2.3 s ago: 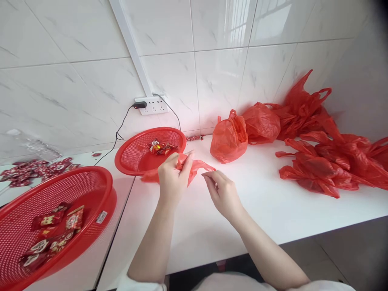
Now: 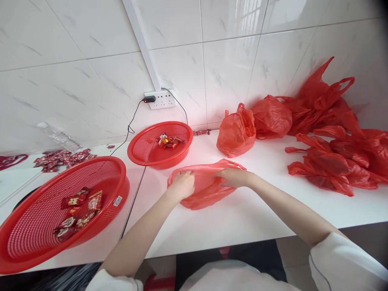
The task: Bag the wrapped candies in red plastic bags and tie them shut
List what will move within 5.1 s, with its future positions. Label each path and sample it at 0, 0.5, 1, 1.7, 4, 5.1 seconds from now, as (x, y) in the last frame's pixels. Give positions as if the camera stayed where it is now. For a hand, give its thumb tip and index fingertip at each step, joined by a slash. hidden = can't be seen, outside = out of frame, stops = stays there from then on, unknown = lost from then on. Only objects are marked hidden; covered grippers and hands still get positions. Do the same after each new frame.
red plastic bag: (206, 186) (205, 185) (199, 182) (199, 183) (203, 183) (203, 183)
red plastic colander basket: (161, 144) (161, 144) (161, 144) (160, 144) (196, 131) hidden
bunch of wrapped candies: (169, 141) (169, 141) (169, 141) (169, 141) (198, 152) (197, 159)
left hand: (194, 185)/(196, 173) (206, 196)/(210, 182) (194, 177)/(193, 167) (157, 157)/(167, 164) (187, 171)/(185, 167) unknown
right hand: (218, 181)/(215, 182) (215, 187)/(207, 175) (206, 192)/(202, 170) (208, 182)/(204, 175) (210, 140)/(209, 143) (210, 166)/(198, 167)

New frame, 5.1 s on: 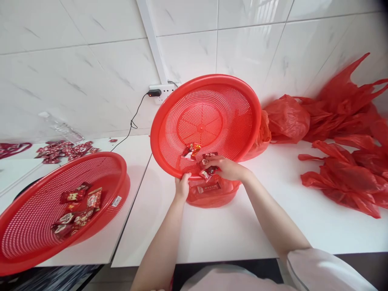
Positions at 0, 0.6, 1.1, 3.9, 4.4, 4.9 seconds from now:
red plastic colander basket: hidden (207, 124) (229, 134) (60, 212) stops
bunch of wrapped candies: (203, 162) (205, 170) (208, 183) (213, 194) stops
right hand: (217, 170)/(204, 170) (211, 160)/(203, 154) (205, 167)/(199, 155) (174, 253)/(158, 240) (225, 215)/(214, 197) (214, 187)/(212, 172)

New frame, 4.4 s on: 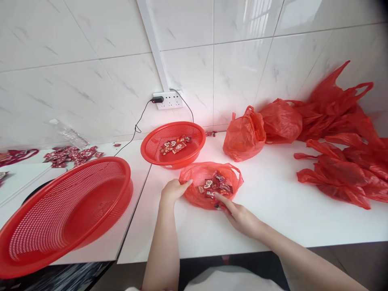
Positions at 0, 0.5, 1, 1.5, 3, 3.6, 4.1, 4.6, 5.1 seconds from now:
red plastic bag: (210, 185) (211, 187) (216, 174) (220, 184) (219, 157) (228, 144) (231, 159) (221, 169) (291, 157)
left hand: (192, 181)/(185, 188) (196, 184)/(187, 184) (175, 147)/(174, 145) (224, 163)/(223, 160) (206, 148)/(218, 151) (186, 139)/(188, 156) (204, 156)/(200, 168) (208, 159)/(209, 155) (212, 161)/(213, 157)
right hand: (225, 210)/(215, 194) (215, 183)/(212, 170) (252, 141)/(251, 134) (216, 156)/(208, 139) (213, 153)/(204, 142) (270, 115)/(259, 139) (265, 127)/(263, 141) (218, 185)/(216, 166) (301, 162)/(288, 151)

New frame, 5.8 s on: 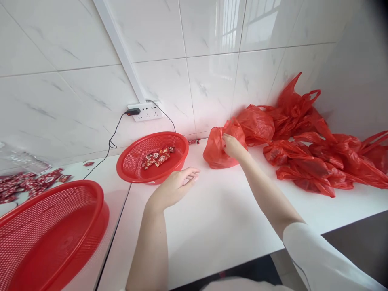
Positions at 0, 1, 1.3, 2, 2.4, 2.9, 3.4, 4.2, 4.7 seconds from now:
red plastic bag: hidden (196, 158) (205, 153) (180, 138) (186, 164) (183, 181) (203, 166) (212, 186) (182, 205)
left hand: (198, 179)/(202, 174) (180, 158)/(181, 153) (169, 156)/(172, 160) (158, 154)/(159, 146) (166, 156)/(169, 151) (165, 156)/(171, 154) (185, 170)/(185, 173) (192, 180)/(203, 190) (221, 237)/(232, 233)
right hand: (227, 149)/(222, 148) (231, 147)/(227, 156) (249, 132)/(244, 138) (232, 137)/(238, 126) (219, 149)/(230, 124) (207, 171)/(204, 166) (224, 147)/(212, 140) (205, 188)/(203, 191) (204, 201)/(208, 202)

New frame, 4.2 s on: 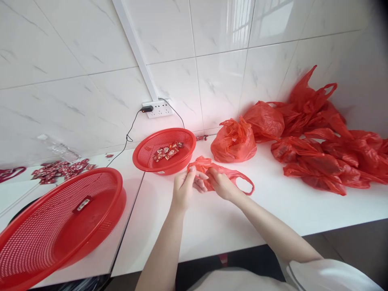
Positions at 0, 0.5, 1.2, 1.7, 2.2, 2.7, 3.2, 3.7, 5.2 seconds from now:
red plastic colander basket: (164, 150) (164, 150) (164, 150) (164, 150) (163, 152) (170, 139) (179, 135) (174, 138) (181, 133)
red plastic bag: (215, 175) (188, 192) (200, 189) (201, 194) (194, 193) (195, 192) (192, 188) stops
bunch of wrapped candies: (167, 152) (167, 152) (167, 152) (167, 152) (167, 152) (177, 141) (189, 163) (188, 160) (190, 163)
left hand: (197, 165)/(206, 176) (220, 215)/(231, 214) (198, 198)/(200, 192) (192, 208)/(198, 180) (168, 163)/(177, 169) (177, 175)/(179, 172) (183, 178)/(183, 174) (179, 176)/(180, 173) (185, 178)/(184, 172)
right hand: (209, 177)/(207, 180) (208, 190)/(212, 191) (208, 186)/(201, 189) (217, 198)/(203, 184) (201, 183)/(196, 179) (207, 185)/(201, 184) (186, 180)/(183, 163) (196, 162)/(196, 167) (192, 172)/(187, 160)

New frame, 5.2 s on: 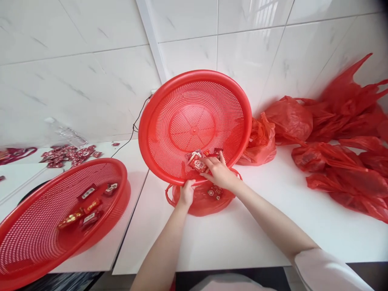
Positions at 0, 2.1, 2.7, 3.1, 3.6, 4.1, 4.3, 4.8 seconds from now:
red plastic colander basket: (62, 217) (62, 217) (62, 217) (83, 205) (171, 142) (179, 146) stops
red plastic colander basket: (195, 128) (178, 116) (216, 84) (272, 61) (171, 111) (19, 270) (27, 272) (46, 218)
bunch of wrapped candies: (202, 162) (209, 196) stops
left hand: (195, 179)/(194, 172) (183, 176)/(185, 172) (139, 176)/(140, 174) (152, 173)/(145, 174) (158, 170)/(162, 170) (160, 166)/(163, 162) (165, 172)/(161, 165) (162, 174)/(162, 167)
right hand: (203, 172)/(198, 159) (213, 158)/(216, 165) (251, 134)/(243, 136) (277, 129)/(265, 130) (244, 154)/(227, 155) (134, 233)/(136, 244) (109, 243)/(124, 248) (102, 240)/(111, 216)

